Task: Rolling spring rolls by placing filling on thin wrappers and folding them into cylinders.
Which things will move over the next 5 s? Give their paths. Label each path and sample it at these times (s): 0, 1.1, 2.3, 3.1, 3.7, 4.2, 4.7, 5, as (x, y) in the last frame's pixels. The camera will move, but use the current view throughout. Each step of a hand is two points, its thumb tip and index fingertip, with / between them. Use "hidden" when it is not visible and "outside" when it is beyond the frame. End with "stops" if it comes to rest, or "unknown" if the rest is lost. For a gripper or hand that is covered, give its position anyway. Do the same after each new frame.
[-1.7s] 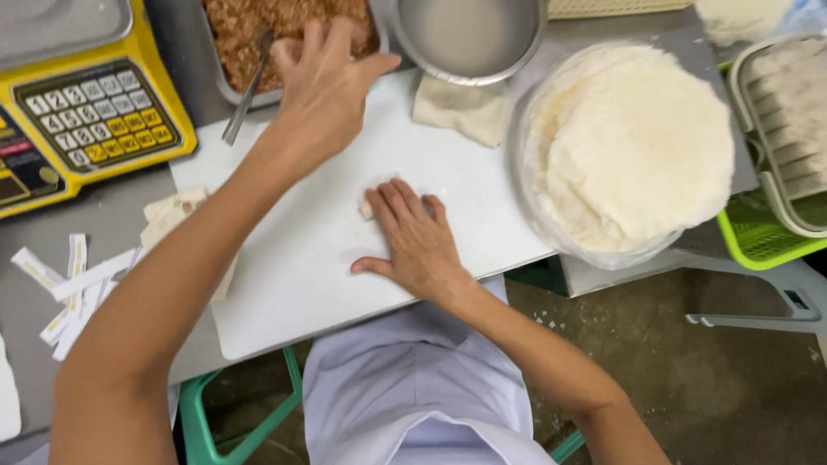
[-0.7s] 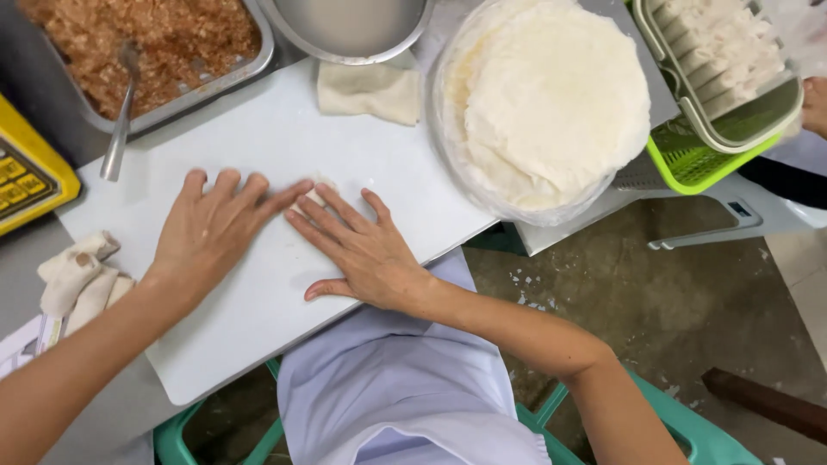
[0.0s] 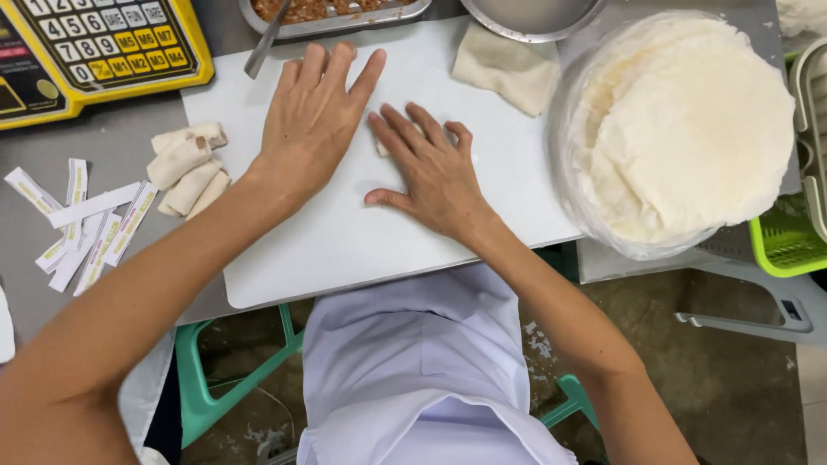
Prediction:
spring roll: (411, 146) (240, 196) (237, 214) stops
thin round spring roll wrapper: (691, 129) (691, 129) (704, 115) (708, 151) (762, 170) (801, 341) (484, 153) (444, 173)
left hand: (350, 97)/(379, 55) (243, 190)/(225, 150) (673, 116)/(713, 68) (603, 135)/(654, 148) (684, 106)/(691, 103) (708, 99)/(742, 92) (448, 173)/(466, 144) (422, 178)/(430, 155)
right hand: (363, 203)/(375, 116) (332, 365)/(306, 270) (733, 126)/(709, 120) (807, 109)/(770, 133) (817, 160)/outside outside (549, 175)/(567, 103) (488, 176)/(485, 98)

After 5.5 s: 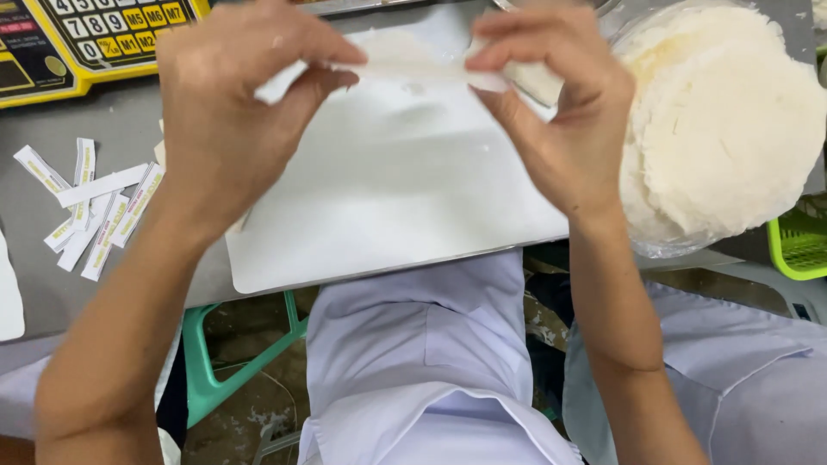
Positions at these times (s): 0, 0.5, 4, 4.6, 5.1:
thin round spring roll wrapper: (413, 65) (373, 155) stops
metal fork: (275, 20) (275, 20) hidden (350, 189) (286, 117)
left hand: (358, 69)/(356, 71) (347, 207)/(359, 211) (272, 26)/(308, 4) (282, 217)/(318, 202) (228, 138)/(242, 129)
right hand: (471, 84)/(475, 77) (443, 211)/(425, 213) (395, 297)/(386, 236) (420, 239)/(402, 232) (406, 216)/(409, 221)

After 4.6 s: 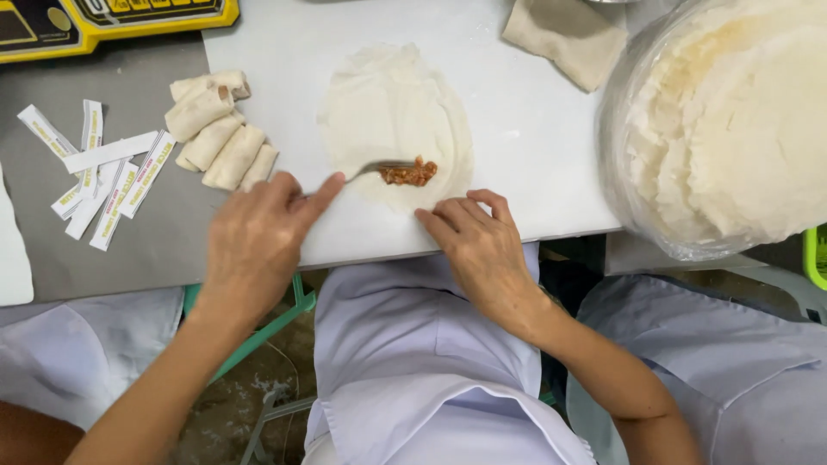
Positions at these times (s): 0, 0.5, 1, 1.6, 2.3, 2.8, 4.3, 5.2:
thin round spring roll wrapper: (395, 129) (397, 131) (383, 109) (393, 107) (402, 109) (393, 99) (402, 106) (404, 93)
metal fork: (368, 168) (304, 85) hidden hidden outside stops
left hand: (296, 195)/(335, 181) (242, 105)/(257, 96) unknown
right hand: (441, 226)/(422, 218) (428, 201)/(431, 206) (441, 104)/(430, 94) (425, 166)/(423, 150) (453, 135)/(473, 111) (456, 138)/(456, 133) (417, 145)/(412, 124) (432, 128)/(423, 110)

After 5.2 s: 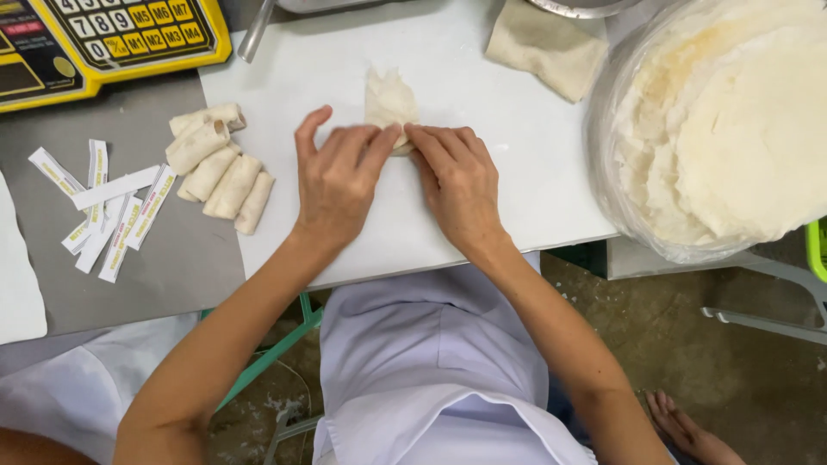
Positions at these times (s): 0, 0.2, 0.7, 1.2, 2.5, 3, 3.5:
thin round spring roll wrapper: (390, 114) (389, 104) (390, 106) (384, 101) (431, 173) (434, 175) (440, 171)
left hand: (389, 137)/(393, 129) (392, 149)/(402, 138) (380, 137)/(389, 117) (377, 111)/(381, 99) unknown
right hand: (420, 147)/(408, 130) (419, 141)/(407, 123) (415, 131)/(400, 120) (404, 134)/(391, 92) (405, 243)/(428, 162) (406, 248)/(429, 153) (421, 269)/(433, 184)

